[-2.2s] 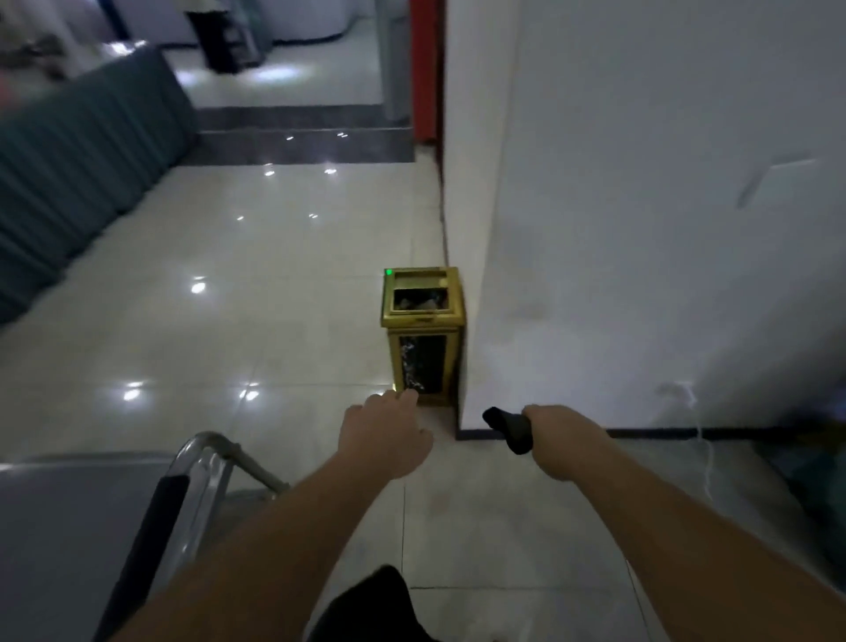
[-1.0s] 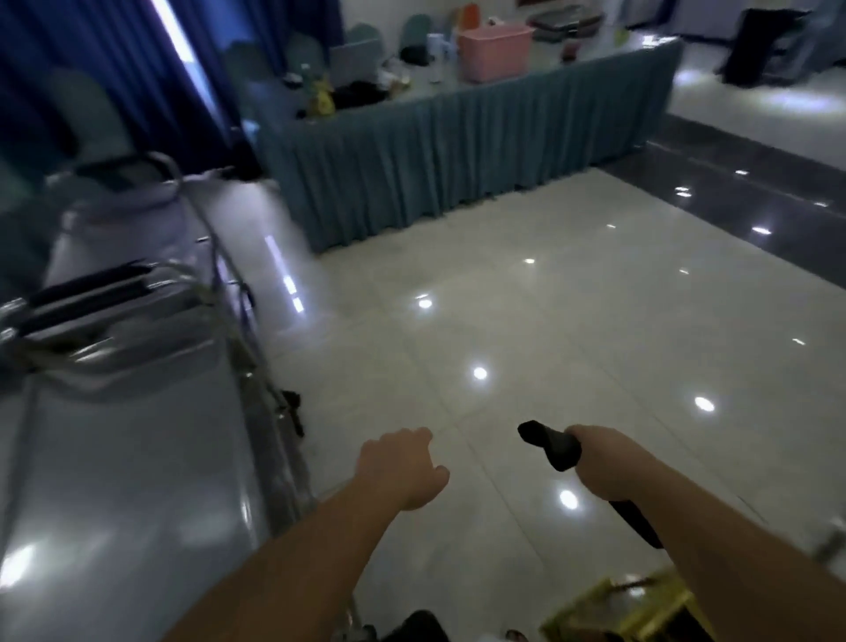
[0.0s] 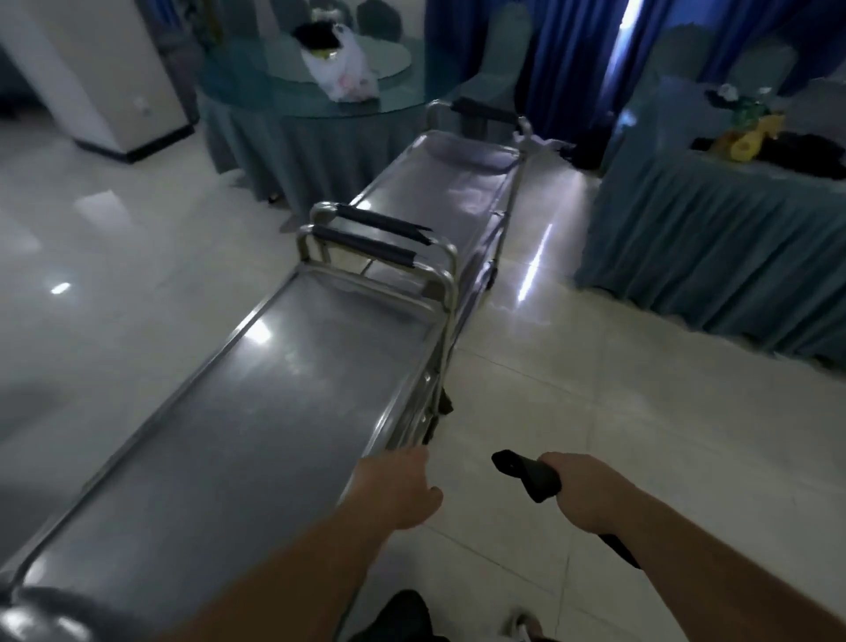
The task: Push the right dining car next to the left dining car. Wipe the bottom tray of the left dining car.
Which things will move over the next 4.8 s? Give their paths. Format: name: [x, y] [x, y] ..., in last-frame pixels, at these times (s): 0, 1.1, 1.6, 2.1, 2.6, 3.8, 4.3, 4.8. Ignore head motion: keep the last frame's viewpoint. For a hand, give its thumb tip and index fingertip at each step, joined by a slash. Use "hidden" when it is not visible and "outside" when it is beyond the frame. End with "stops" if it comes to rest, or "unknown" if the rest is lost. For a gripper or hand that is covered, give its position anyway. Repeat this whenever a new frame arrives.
black cleaning cloth: [537, 478] [422, 607] [424, 572] [370, 555] [335, 591] [308, 549] [302, 574] outside
left hand: [437, 486]/[422, 458] outside outside [361, 611]/[344, 613] [339, 632]/[324, 631] outside stops
right hand: [567, 489]/[543, 487] [448, 594]/[428, 604] [437, 562]/[429, 563] [381, 546]/[373, 550] [349, 576]/[339, 581] [298, 571]/[292, 546] [298, 597]/[282, 578] outside

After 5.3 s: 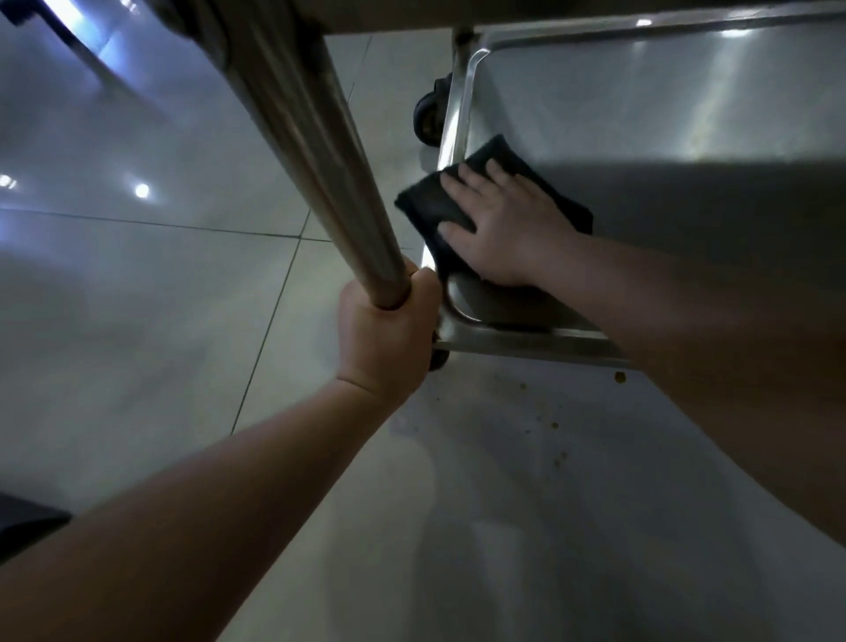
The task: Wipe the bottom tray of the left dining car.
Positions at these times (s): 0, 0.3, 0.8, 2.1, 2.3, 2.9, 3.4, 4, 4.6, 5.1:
black cleaning cloth: [486, 209] [510, 292] [658, 323] outside outside outside outside outside outside outside
left hand: [428, 281]/[424, 306] [416, 278]/[412, 305] [475, 394]/[419, 344] outside outside outside outside outside outside outside
right hand: [438, 219]/[444, 171] [459, 337]/[441, 276] [624, 370]/[585, 307] outside outside outside outside outside outside outside

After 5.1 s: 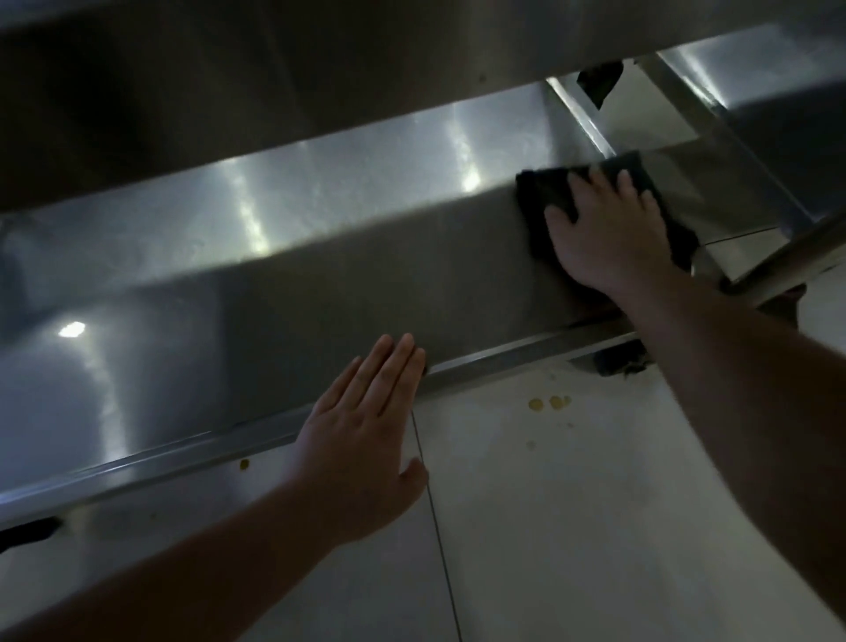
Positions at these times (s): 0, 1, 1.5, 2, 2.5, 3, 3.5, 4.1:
black cleaning cloth: [598, 218] [308, 280] [511, 233] [266, 381] [159, 299] [329, 265] [54, 415] [293, 356]
left hand: [422, 461]/[417, 352] [304, 480]/[338, 408] [88, 432]/[68, 382] [72, 434]/[62, 384] [75, 430]/[53, 380] outside outside [170, 421]/[148, 366]
right hand: [550, 205]/[573, 172] [257, 303]/[275, 256] [462, 220]/[508, 200] [245, 431]/[240, 375] [98, 326]/[127, 277] [269, 260]/[318, 224] outside [233, 408]/[278, 321]

